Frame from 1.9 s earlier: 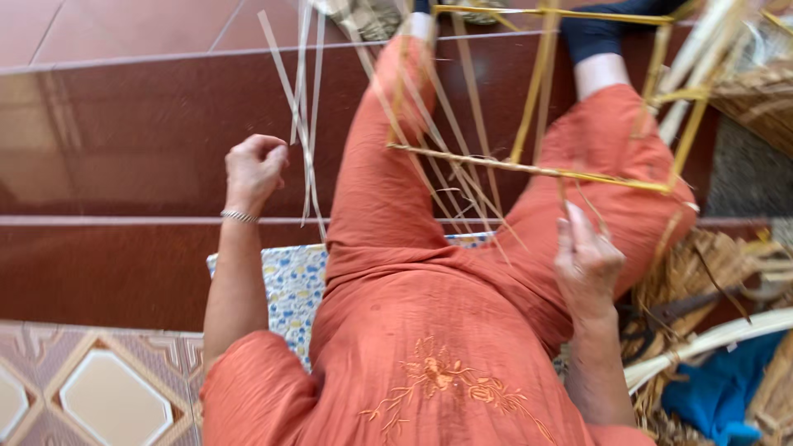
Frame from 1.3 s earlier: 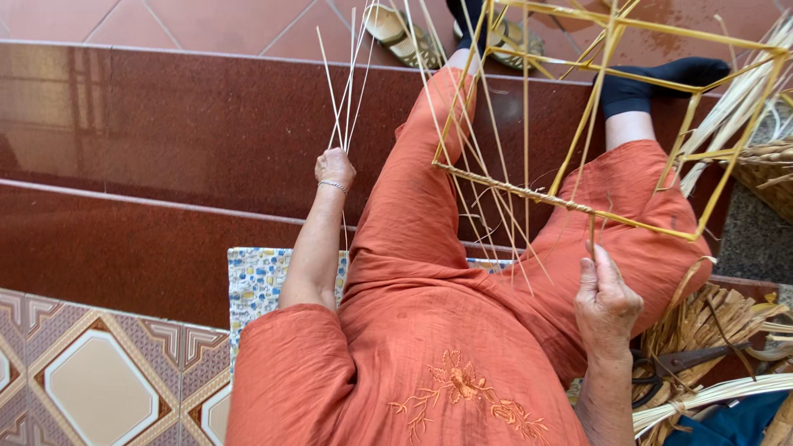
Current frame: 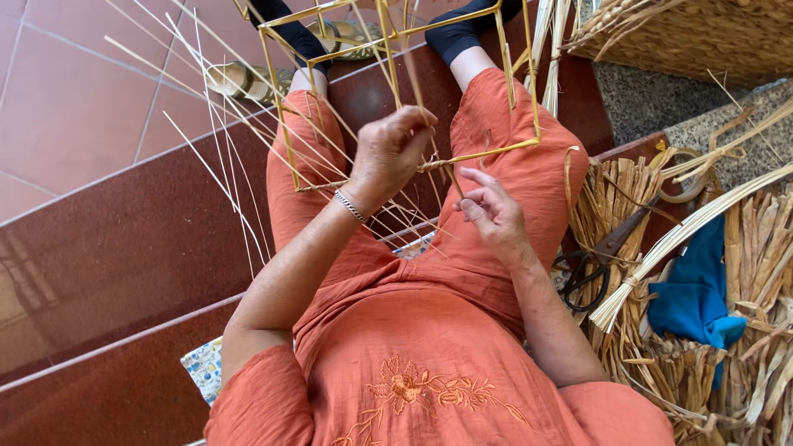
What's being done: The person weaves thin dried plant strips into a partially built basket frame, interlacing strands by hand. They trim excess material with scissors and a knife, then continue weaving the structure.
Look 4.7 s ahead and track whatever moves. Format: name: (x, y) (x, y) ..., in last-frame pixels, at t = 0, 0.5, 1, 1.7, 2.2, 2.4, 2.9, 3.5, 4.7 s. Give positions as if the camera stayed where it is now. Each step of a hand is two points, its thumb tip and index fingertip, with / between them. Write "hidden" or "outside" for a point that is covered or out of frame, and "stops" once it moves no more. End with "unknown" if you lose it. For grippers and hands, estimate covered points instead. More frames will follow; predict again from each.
yellow wire basket frame: (396, 74) (393, 98) (397, 102) (404, 114) (400, 112) (396, 110) (401, 88) (399, 95) (399, 95)
brown dried binding strip: (456, 186) (449, 193) (463, 199) (466, 153) (444, 133) (435, 132) (439, 201) (468, 193) (475, 191)
thin pale reed stick: (413, 74) (409, 99) (407, 100) (389, 111) (386, 109) (375, 87) (355, 48) (381, 84) (379, 85)
left hand: (432, 128)/(431, 115) (431, 138)/(432, 131) (440, 164)/(435, 161) (453, 191)/(457, 185) (451, 189)/(453, 183) (450, 186)/(449, 184) (446, 172)/(446, 159) (445, 189)/(456, 151) (455, 182)/(458, 158)
right hand: (464, 203)/(463, 202) (457, 212)/(449, 205) (487, 210)/(478, 222) (545, 142)/(498, 141) (455, 213)/(455, 205) (455, 212)/(455, 203) (446, 201)/(447, 195) (481, 204)/(490, 203) (487, 201)/(492, 197)

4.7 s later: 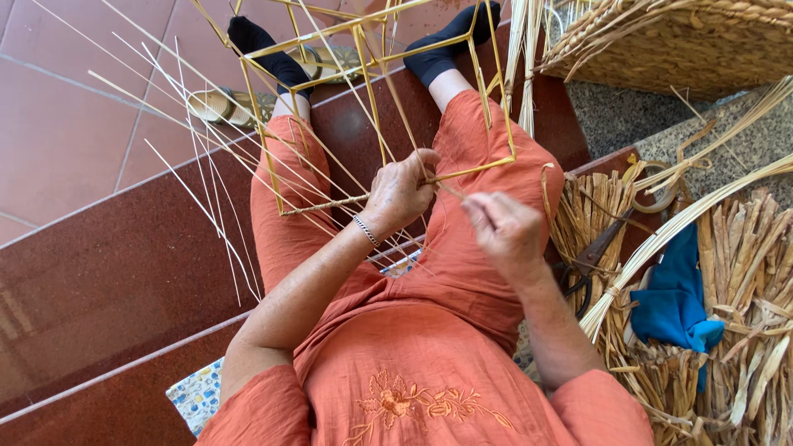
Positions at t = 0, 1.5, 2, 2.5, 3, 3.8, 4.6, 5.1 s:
yellow wire basket frame: (374, 102) (375, 104) (383, 98) (380, 106) (378, 106) (413, 84) (398, 90) (388, 107)
brown dried binding strip: (451, 191) (455, 193) (464, 166) (478, 133) (492, 140) (483, 176) (479, 184) (464, 196)
thin pale reed stick: (356, 93) (378, 106) stops
thin pale reed stick: hidden hidden hidden hidden (215, 167) (213, 184) (162, 200) (404, 102)
left hand: (432, 183)/(434, 160) (383, 191)/(376, 161) (390, 206)/(394, 196) (442, 193)/(445, 180) (444, 190)/(445, 171) (247, 237)/(239, 243) (239, 259)/(249, 255) (432, 135)/(437, 121)
right hand: (463, 199)/(468, 196) (460, 211)/(464, 195) (471, 158)/(487, 153) (469, 155)/(481, 152) (450, 185)/(454, 184) (482, 191)/(484, 185) (481, 198)/(483, 192) (468, 212)/(474, 205)

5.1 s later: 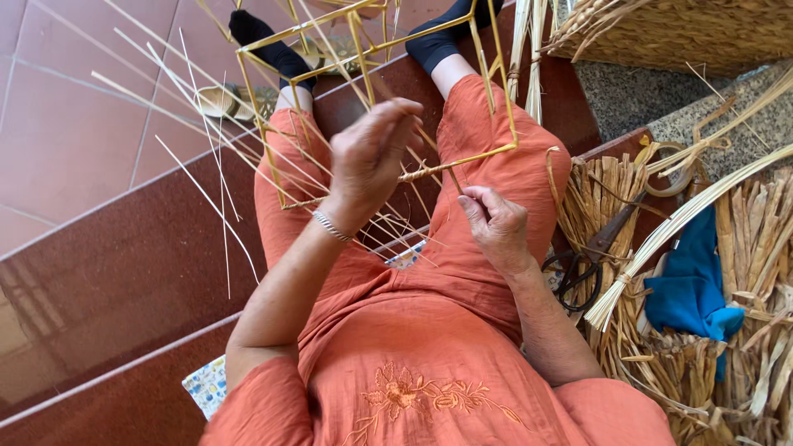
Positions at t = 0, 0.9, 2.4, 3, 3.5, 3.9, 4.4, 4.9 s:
yellow wire basket frame: (374, 93) (370, 98) (372, 106) stops
brown dried binding strip: (456, 182) (455, 131) (446, 187) (463, 161) (471, 187) (469, 174) (500, 134) (476, 191)
thin pale reed stick: (378, 84) (374, 104) (382, 89) (400, 81) (425, 85) (408, 93) (437, 81) (418, 92)
left hand: (412, 118)/(416, 103) (447, 165)/(443, 155) (446, 166)/(444, 156) (455, 178)/(446, 160) (461, 183)/(463, 181) (459, 192)/(457, 151) (462, 183)/(464, 175) (462, 187)/(461, 155)
right hand: (460, 198)/(466, 191) (450, 125)/(464, 105) (449, 196)/(454, 191) (464, 142)/(481, 143) (472, 170)/(480, 170) (480, 174)/(487, 169) (491, 151)/(504, 140) (485, 199)/(495, 203)

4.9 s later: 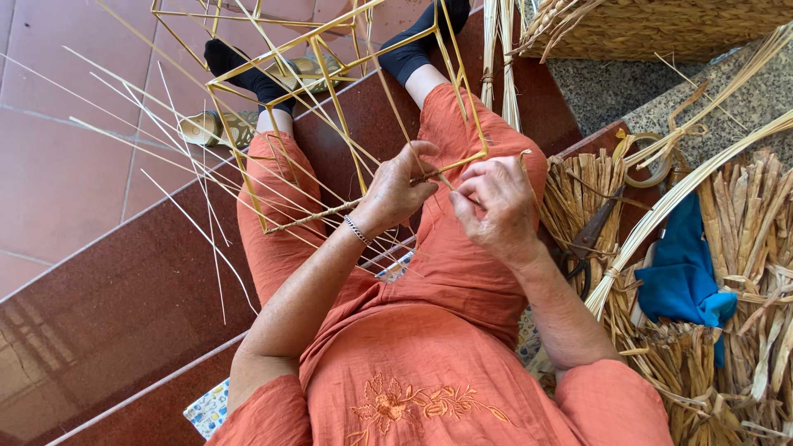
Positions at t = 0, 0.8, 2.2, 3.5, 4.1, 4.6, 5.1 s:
yellow wire basket frame: (341, 114) (342, 115) (391, 64) (344, 119) stops
brown dried binding strip: (449, 186) (447, 183) (491, 148) (447, 191) (442, 188) (443, 168) (461, 119)
thin pale reed stick: (389, 93) (404, 80) (390, 99) stops
thin pale reed stick: (190, 151) (190, 151) (184, 167) (142, 160) (412, 74) (362, 88) (370, 90)
left hand: (438, 183)/(434, 151) (439, 176)/(445, 175) (234, 200)/(235, 192) (302, 191)/(300, 176) (425, 149)/(427, 130) (432, 161)/(428, 154) (441, 165)/(440, 155)
right hand: (458, 193)/(468, 196) (455, 180)/(460, 176) (484, 159)/(495, 161) (443, 205)/(444, 189) (446, 203)/(447, 194) (447, 166)/(454, 162) (467, 138)/(475, 146)

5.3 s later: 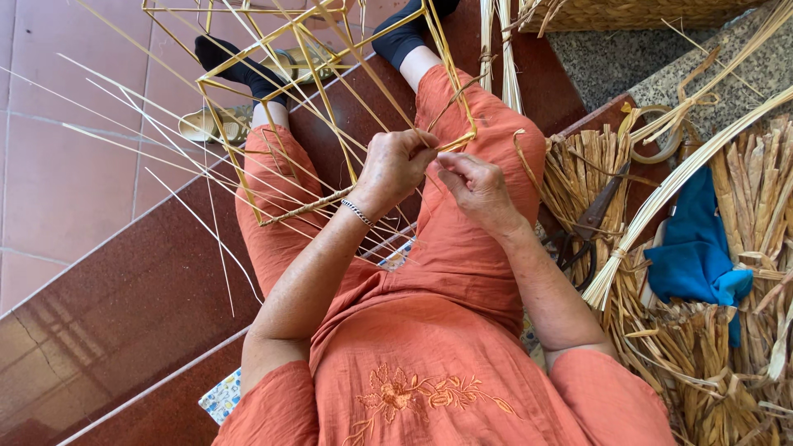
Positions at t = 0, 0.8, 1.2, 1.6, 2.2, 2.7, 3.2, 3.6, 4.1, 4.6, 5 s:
brown dried binding strip: (452, 102) (437, 140) (430, 167) (439, 162) (446, 131) (451, 160) (443, 136) (449, 171) (452, 153) (458, 124) (457, 190)
thin pale reed stick: (372, 74) (365, 83) (366, 83) (374, 71) (393, 45) (387, 54) (380, 53) (383, 65) (391, 75) (416, 63) (398, 49)
left hand: (434, 149)/(435, 141) (423, 151)/(425, 147) (425, 145)/(420, 142) (430, 148)/(435, 131) (442, 155)/(439, 145) (441, 159)/(443, 150) (445, 156)/(432, 126) (447, 152)/(447, 144) (449, 157)/(442, 121) (448, 157)/(448, 145) (443, 156)/(446, 160)
right hand: (438, 172)/(441, 159) (424, 179)/(440, 161) (430, 176)/(436, 173) (448, 173)/(451, 167) (443, 109)/(446, 102) (451, 169)/(460, 164) (438, 124)/(457, 118) (466, 104)/(486, 95) (457, 154)/(468, 150) (446, 111)/(467, 104) (516, 159)/(528, 157)

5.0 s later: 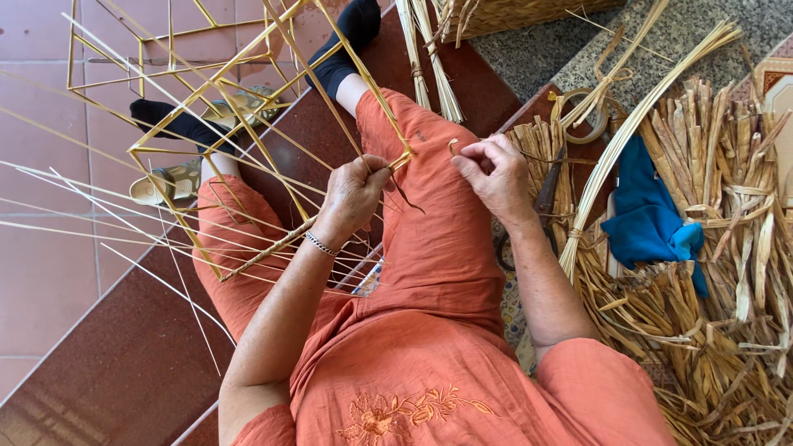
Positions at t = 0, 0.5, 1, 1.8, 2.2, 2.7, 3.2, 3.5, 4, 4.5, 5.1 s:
yellow wire basket frame: (266, 142) (267, 140) (273, 135) (311, 95) (307, 102) (274, 133) (268, 146) stops
brown dried binding strip: (406, 198) (396, 182) (416, 165) (434, 123) (435, 134) (416, 167) (394, 172) (393, 173) (393, 173) (394, 171) (415, 142)
thin pale reed stick: (316, 81) (302, 84) (281, 87) stops
thin pale reed stick: (188, 297) (188, 297) (188, 297) (165, 228) (89, 306) (58, 150) (328, 84) (327, 91) (318, 79) (321, 86) (310, 111)
left hand: (386, 170)/(391, 172) (381, 168)/(388, 172) (287, 236)/(284, 218) (214, 294)/(210, 296) (155, 309)/(161, 304) (318, 164)/(315, 157) (383, 153)/(376, 142) (366, 136)/(362, 128) (369, 145)/(365, 137) (376, 153)/(373, 150) (386, 159)/(381, 157)
right hand: (455, 158)/(466, 154) (406, 187)/(411, 172) (421, 175)/(422, 168) (440, 136)/(448, 131) (440, 144)/(445, 138) (422, 178)/(428, 177) (404, 190)/(397, 170) (400, 188)/(397, 176) (404, 190)/(410, 189) (406, 184)/(407, 184) (448, 153)/(430, 148)

